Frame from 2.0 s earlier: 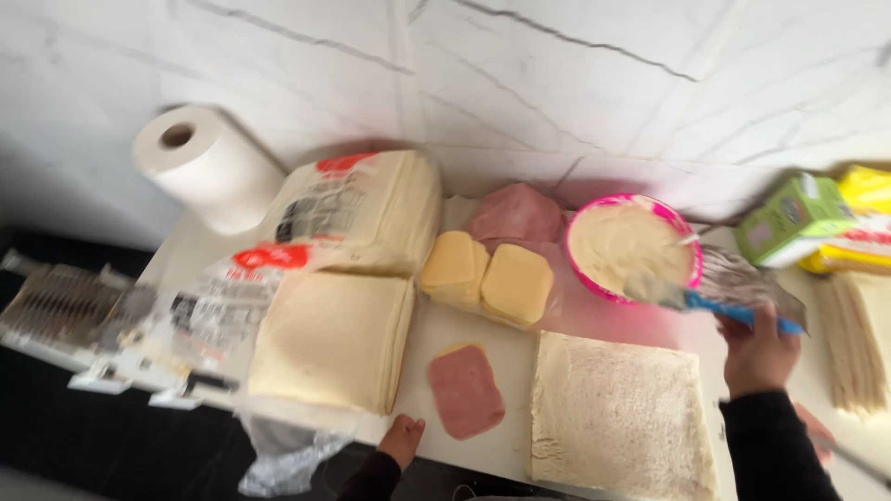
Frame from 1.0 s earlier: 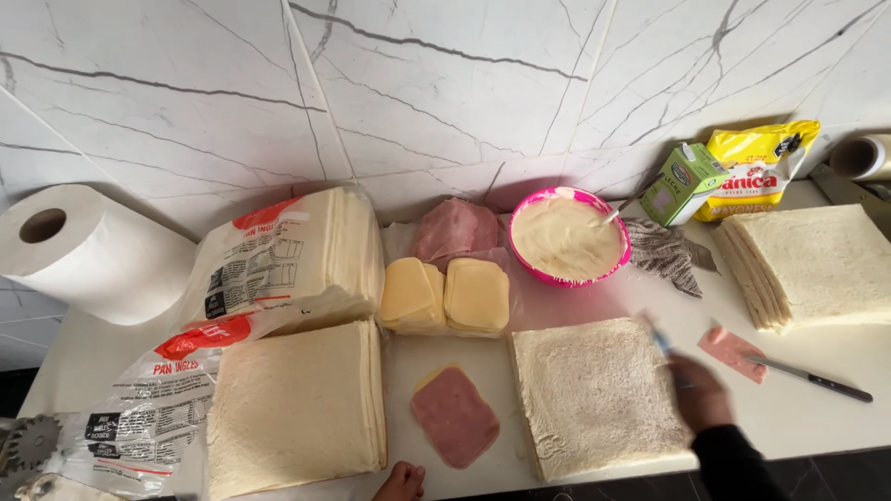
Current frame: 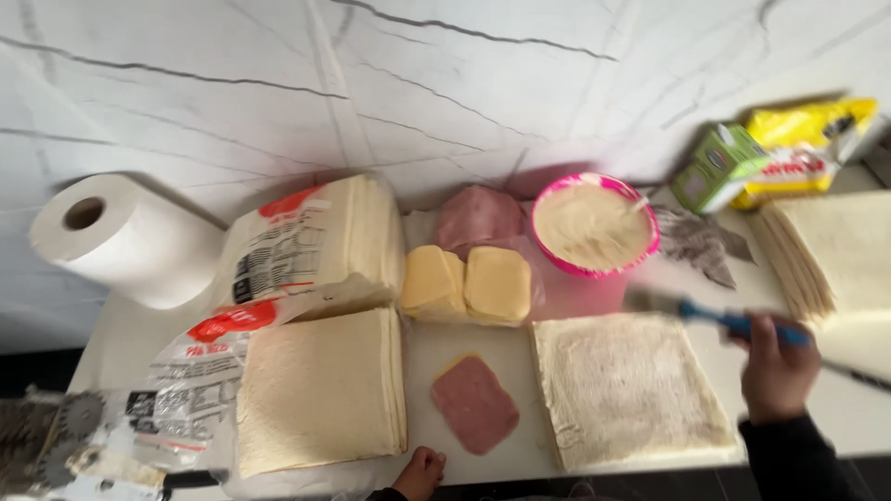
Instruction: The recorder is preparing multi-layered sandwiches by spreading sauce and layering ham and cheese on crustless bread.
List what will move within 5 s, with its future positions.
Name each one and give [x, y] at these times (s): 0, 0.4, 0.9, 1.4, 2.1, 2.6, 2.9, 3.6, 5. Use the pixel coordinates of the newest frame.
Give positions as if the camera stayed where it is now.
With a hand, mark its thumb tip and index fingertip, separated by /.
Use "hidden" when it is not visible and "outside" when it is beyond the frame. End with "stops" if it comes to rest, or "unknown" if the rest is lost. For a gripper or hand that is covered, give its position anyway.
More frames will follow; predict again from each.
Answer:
blue-handled pastry brush: [713, 316] [743, 446] [710, 442] [632, 431] [712, 264] [774, 416] [743, 351] [762, 374] [659, 325]
left hand: [449, 453]/[441, 460] [450, 450]/[445, 456] [448, 454]/[444, 456] [451, 459]/[446, 459] [447, 449]/[437, 457] [584, 463]/[558, 470] [583, 455]/[559, 466] [582, 451]/[560, 461] [591, 453]/[569, 465]
right hand: [761, 317]/[747, 320] [771, 469]/[752, 460] [740, 464]/[738, 463] [652, 429]/[646, 422] [738, 258]/[732, 254] [786, 442]/[773, 425] [761, 386]/[749, 373] [779, 353]/[767, 354] [669, 332]/[662, 326]

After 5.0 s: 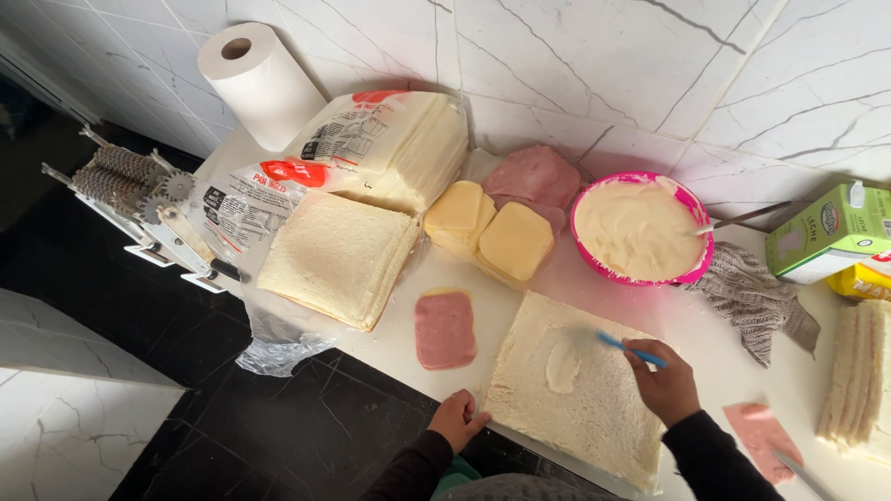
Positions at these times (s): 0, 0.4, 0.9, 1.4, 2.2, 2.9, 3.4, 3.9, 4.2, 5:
blue-handled pastry brush: [614, 344] [571, 352] [620, 406] [661, 438] [670, 265] [646, 268] stops
whole ham slice: [444, 330] [444, 330] [444, 330] [444, 330] [444, 330] [444, 330] [438, 338] [437, 342] [463, 338] [430, 330]
yellow cheese slice: hidden hidden hidden hidden hidden hidden hidden [472, 322] [456, 323] [454, 308]
left hand: [489, 415]/[466, 413] [488, 416]/[465, 413] [485, 416]/[464, 413] [485, 414]/[463, 411] [431, 284]/[429, 286] [441, 173]/[444, 176] [424, 292]/[427, 285] [435, 308]/[434, 311] [431, 301]/[431, 306] [451, 244]/[453, 245]
right hand: [625, 357]/[622, 349] [594, 348]/[589, 346] [649, 411]/[639, 407] [692, 440]/[683, 435] [673, 273]/[679, 269] [597, 401]/[606, 396] [544, 385]/[550, 374] [451, 325]/[450, 320] [455, 314]/[455, 300] [502, 340]/[512, 328]

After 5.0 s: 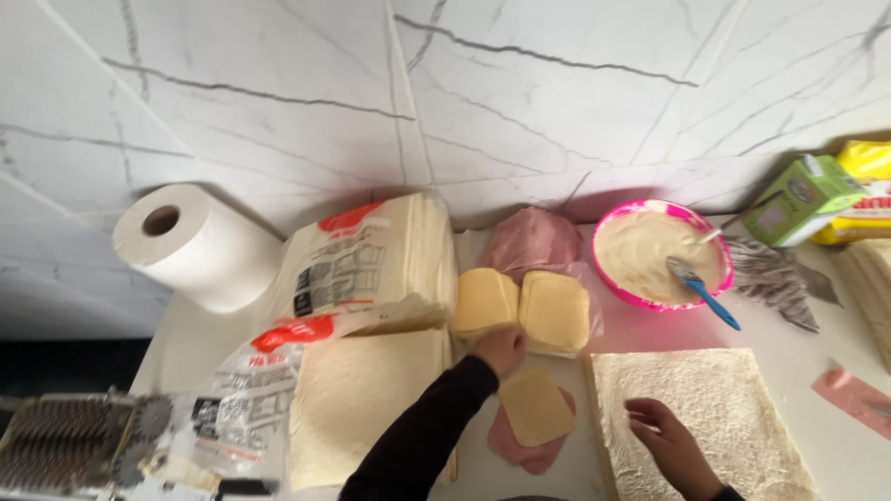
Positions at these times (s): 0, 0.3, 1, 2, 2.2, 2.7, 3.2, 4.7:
yellow cheese slice: hidden hidden [653, 404] [633, 381] stops
yellow cheese slice: hidden hidden hidden [875, 463] [851, 452] [769, 459] [725, 385] [737, 380]
yellow cheese slice: hidden hidden hidden hidden hidden [820, 463] outside [672, 458]
left hand: [523, 345]/[521, 344] [534, 281]/[529, 274] [670, 432]/[664, 408] [672, 418]/[670, 405] [673, 423]/[674, 405] [780, 453]/[786, 436] [751, 417]/[749, 388] [650, 450]/[635, 436]
right hand: [630, 423]/[626, 404] [674, 457]/[669, 444] [684, 407]/[658, 390] outside/[890, 434] outside/[875, 433] [846, 448]/[818, 439] outside [852, 444]/[848, 437]

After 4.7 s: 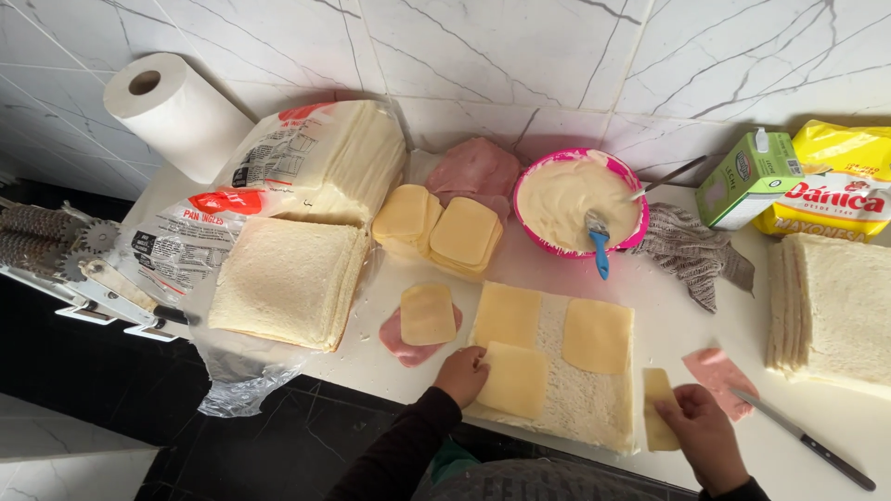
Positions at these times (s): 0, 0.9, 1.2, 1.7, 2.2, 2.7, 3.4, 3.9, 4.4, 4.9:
black-handled knife: [803, 437] [803, 437] [803, 437] [803, 437] [797, 442] [707, 446] [765, 431] [806, 420] stops
yellow cheese slice: [427, 313] [427, 313] [427, 313] [437, 326] [582, 371] [676, 419] [670, 426] [623, 371] [562, 319] [560, 317]
yellow cheese slice: [660, 409] [586, 393] [594, 402] stops
left hand: [486, 366]/[482, 353] [525, 436]/[526, 382] [483, 352]/[485, 337] [428, 297]/[424, 293] [592, 367]/[589, 349] [675, 393]/[684, 378] [669, 394]/[662, 388] [627, 370]/[626, 352] [573, 344]/[577, 339] [580, 356]/[575, 323]
right hand: [661, 403]/[664, 399] [541, 448]/[557, 390] [554, 437]/[567, 385] [643, 449]/[670, 435] [818, 475]/[826, 441] [745, 484]/[730, 450] outside [718, 415]/[712, 385] [685, 381]/[684, 363] [690, 374]/[689, 369]

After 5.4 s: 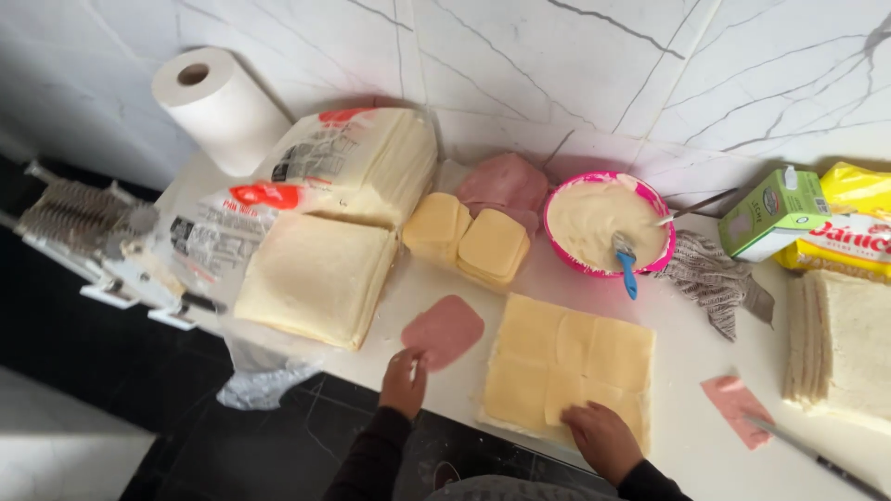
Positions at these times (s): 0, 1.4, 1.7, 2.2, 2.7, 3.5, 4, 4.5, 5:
blue-handled pastry brush: [626, 263] [484, 364] [499, 335] [574, 254] [541, 389] [552, 421] [700, 387] [642, 311] [602, 344]
half slice of yellow cheese: [564, 398] [520, 390] stops
left hand: [424, 360]/[421, 350] [377, 367]/[378, 361] [376, 368]/[377, 362] [376, 368]/[374, 364] [380, 368]/[378, 362] [377, 370]/[375, 365] [381, 359]/[376, 357] stops
right hand: [572, 426]/[564, 418] [478, 394]/[478, 378] [486, 361]/[482, 351] [581, 250]/[582, 247] [563, 395]/[562, 391] [555, 467]/[551, 444] [725, 395]/[719, 396] [668, 321]/[662, 320] [637, 350]/[636, 347]

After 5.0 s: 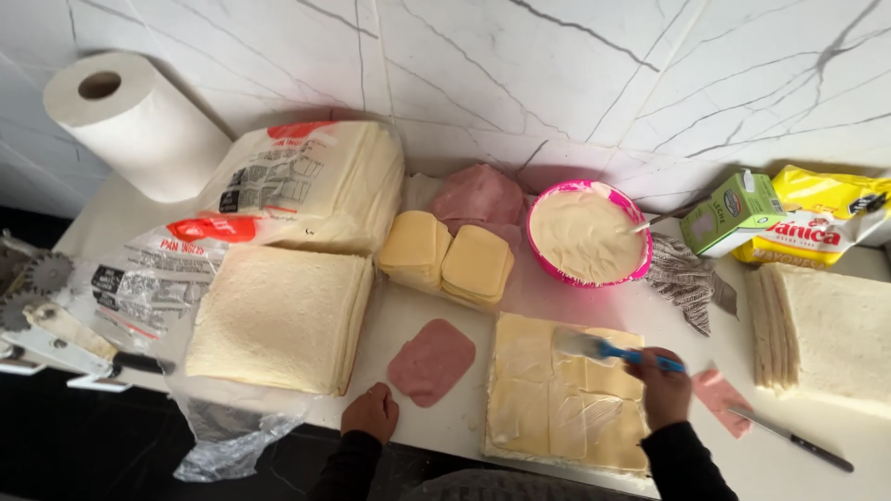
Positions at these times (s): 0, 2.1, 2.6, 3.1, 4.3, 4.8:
blue-handled pastry brush: [617, 354] [637, 266] stops
large crustless bread slice: [273, 317] [298, 325] [285, 321] [291, 303] [585, 388] [586, 389]
left hand: [390, 399]/[386, 396] [233, 308]/[203, 298] [226, 296]/[204, 287] [287, 256]/[279, 231] [529, 376]/[513, 361] [532, 398]/[506, 366]

